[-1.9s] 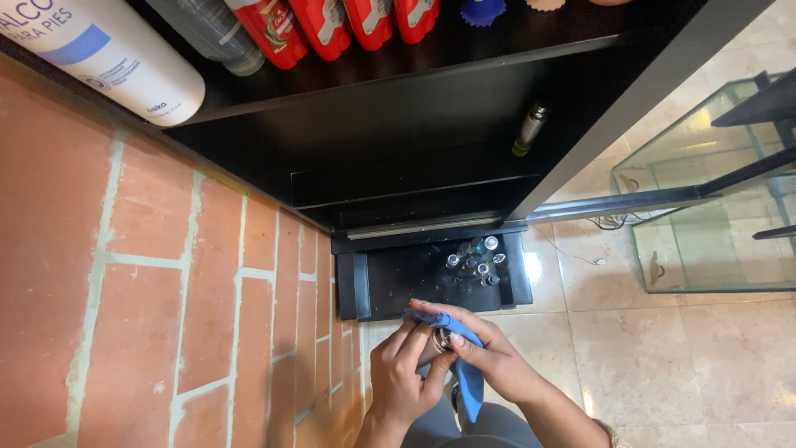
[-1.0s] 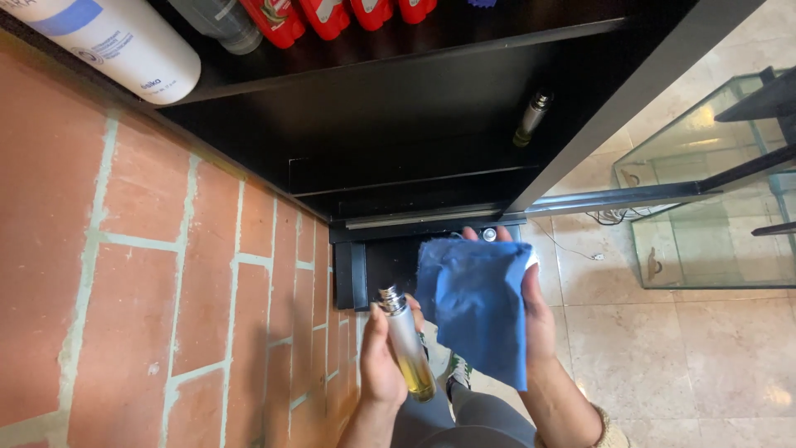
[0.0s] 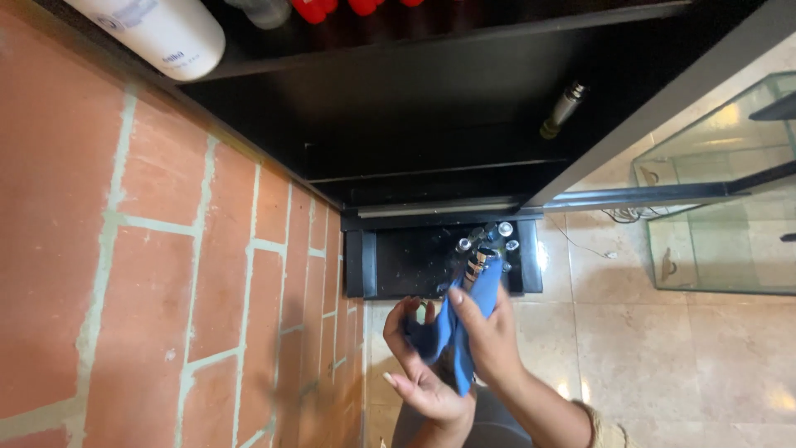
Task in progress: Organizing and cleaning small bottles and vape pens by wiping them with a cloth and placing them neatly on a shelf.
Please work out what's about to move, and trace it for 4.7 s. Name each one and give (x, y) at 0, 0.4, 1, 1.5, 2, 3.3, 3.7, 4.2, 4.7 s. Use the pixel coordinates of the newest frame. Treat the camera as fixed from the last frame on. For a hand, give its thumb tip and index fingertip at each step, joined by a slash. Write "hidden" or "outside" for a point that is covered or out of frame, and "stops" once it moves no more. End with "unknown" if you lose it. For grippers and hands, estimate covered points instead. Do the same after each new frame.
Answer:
blue cleaning cloth: (458, 324) (440, 333) (488, 309) (507, 266) (543, 279) (549, 299) (545, 301) (528, 327) (518, 337)
silver bottle with yellow liquid: (465, 302) (454, 288) (451, 295) (494, 306) (499, 158) (508, 108) stops
left hand: (389, 375)/(409, 308) (375, 358)/(390, 296) (473, 313)/(462, 276) (524, 297)/(508, 275) (529, 159)/(509, 168) (524, 116)/(507, 103) (472, 211)/(465, 204) (466, 250)/(459, 236) (471, 249)/(466, 237)
right hand: (452, 294)/(462, 301) (432, 326)/(436, 298) (497, 304)/(497, 331) (517, 256)/(513, 289) (557, 261)/(553, 286) (558, 279)/(551, 301) (561, 287)/(556, 299) (538, 313)/(534, 323) (524, 335)/(524, 336)

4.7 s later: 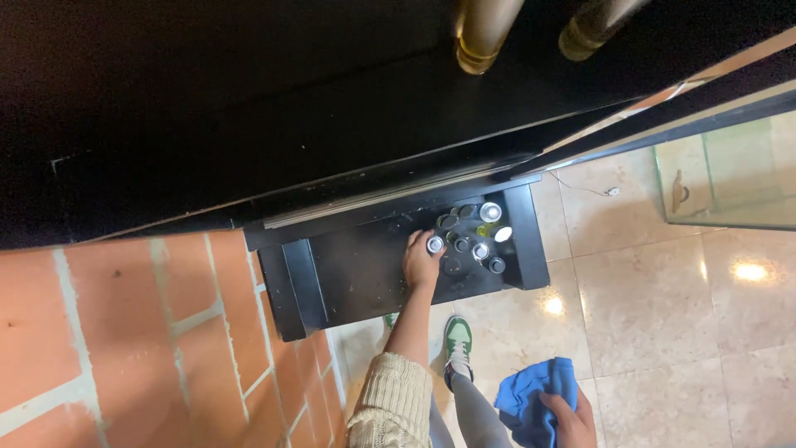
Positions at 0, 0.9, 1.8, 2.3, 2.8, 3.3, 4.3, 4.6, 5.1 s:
blue cleaning cloth: (535, 398) (531, 416) outside outside outside outside outside outside outside
silver bottle with clear base: (433, 249) outside hidden hidden outside outside outside hidden hidden
left hand: (443, 249)/(433, 233) outside unknown
right hand: (543, 395)/(543, 394) (586, 442)/(526, 398) outside outside outside outside outside outside outside

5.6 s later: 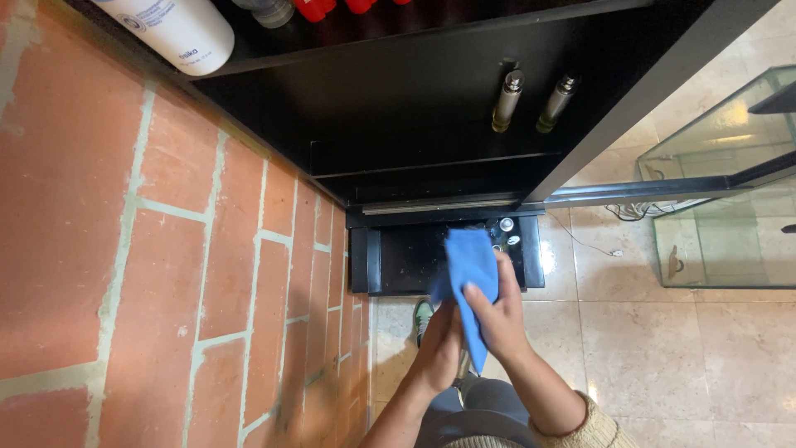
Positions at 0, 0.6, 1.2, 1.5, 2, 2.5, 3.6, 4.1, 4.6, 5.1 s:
blue cleaning cloth: (470, 280) (488, 285) (467, 311) (493, 319) (490, 323) (479, 308) (509, 232) (495, 258) (497, 259) (501, 297)
silver bottle with clear base: (463, 317) (471, 333) (469, 278) (474, 276) (464, 280) (461, 279) (479, 264) (482, 295) (468, 285) (482, 275)
left hand: (462, 303)/(491, 309) (394, 355)/(409, 310) (382, 344)/(402, 289) (466, 274)/(456, 244) (476, 279)/(463, 253) (478, 288)/(457, 263) (489, 262)/(479, 240) (486, 293)/(473, 285) (467, 276)/(473, 257) (484, 275)/(480, 248)
right hand: (466, 287)/(475, 256) (517, 272)/(488, 270) (483, 311)/(459, 295) (483, 293)/(459, 269) (475, 293)/(456, 285) (461, 278)/(444, 286) (531, 249)/(510, 266) (495, 251)/(482, 250) (496, 264)/(494, 243) (491, 284)/(493, 276)

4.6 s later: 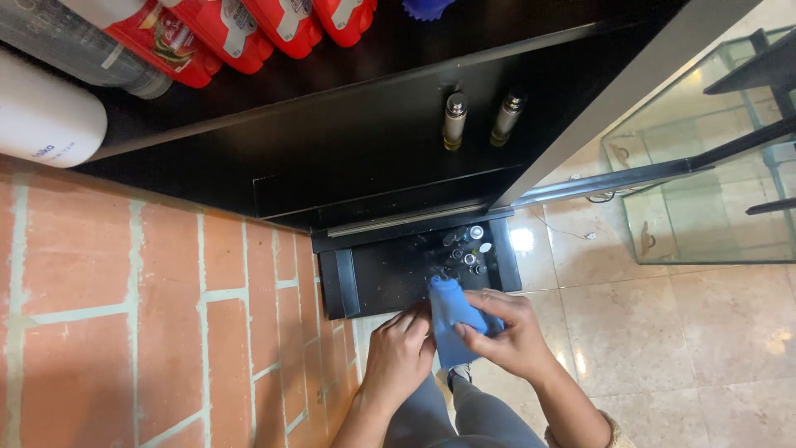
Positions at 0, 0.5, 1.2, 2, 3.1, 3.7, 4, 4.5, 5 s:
blue cleaning cloth: (456, 320) (470, 346) (506, 313) (500, 316) (530, 314) (522, 328) (520, 327) (527, 340) (531, 313)
silver bottle with clear base: (434, 332) (446, 327) (408, 186) (414, 125) stops
dark bottle with black cap: (478, 270) (478, 270) (478, 270) (478, 270) (478, 270) (478, 270) (480, 270) (470, 273) (477, 310)
left hand: (429, 332)/(434, 310) (444, 338)/(437, 309) (422, 193)/(409, 182) (427, 131)/(410, 118) (443, 258)/(438, 250) (491, 274)/(473, 263) (490, 267)/(474, 266) (477, 275)/(470, 279) (491, 315)/(477, 298)
right hand: (455, 326)/(451, 300) (458, 332)/(459, 323) (520, 309)/(516, 321) (512, 308)/(508, 310) (544, 310)/(535, 314) (531, 322)/(528, 321) (529, 321)/(524, 325) (553, 332)/(539, 331) (567, 313)/(544, 298)

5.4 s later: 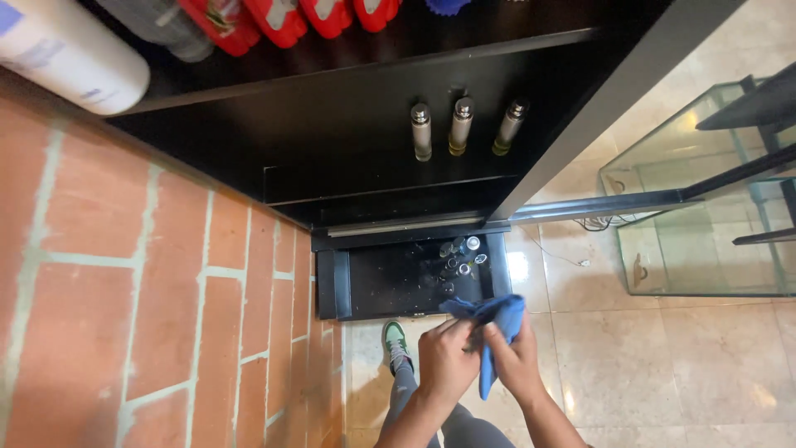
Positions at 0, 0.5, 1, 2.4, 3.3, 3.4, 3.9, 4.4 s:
blue cleaning cloth: (493, 326) (503, 311) (466, 332) (457, 357) (457, 352) (458, 363) (459, 348) (458, 343)
dark bottle with black cap: (474, 336) (483, 329) (454, 334) (414, 359) (425, 355) (424, 365) (418, 360) (417, 354)
left hand: (486, 327)/(479, 335) (456, 398)/(419, 313) (454, 358)/(423, 316) (365, 374)/(389, 323) (407, 366)/(412, 330) (406, 373)/(418, 336) (398, 373)/(407, 342) (391, 371)/(399, 347)
right hand: (490, 325)/(495, 315) (534, 293)/(518, 287) (491, 310)/(471, 279) (448, 328)/(432, 309) (470, 330)/(413, 307) (468, 350)/(423, 336) (462, 345)/(444, 326) (453, 331)/(461, 342)

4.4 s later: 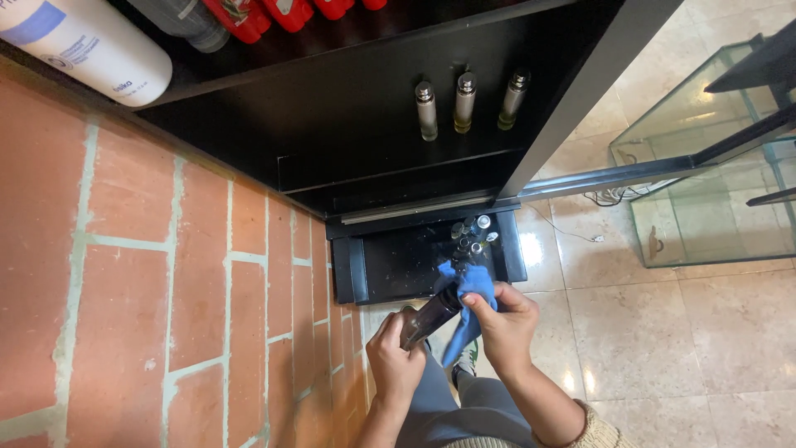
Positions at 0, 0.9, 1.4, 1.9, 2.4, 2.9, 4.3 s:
blue cleaning cloth: (470, 305) (453, 306) (455, 285) (442, 313) (417, 316) (433, 302) (390, 281)
dark bottle with black cap: (432, 316) (443, 317) (445, 304) (453, 274) (417, 277) (393, 292) (385, 283)
left hand: (408, 336)/(415, 313) (448, 336)/(450, 319) (460, 335)/(445, 306) (394, 368)/(387, 315) (363, 308)/(373, 279) (403, 290)/(391, 277) (380, 281)/(405, 292)
right hand: (465, 294)/(472, 304) (479, 283)/(450, 287) (446, 262)/(446, 260) (449, 267)/(440, 284) (415, 314)/(420, 279) (438, 288)/(443, 316) (394, 265)/(373, 261)

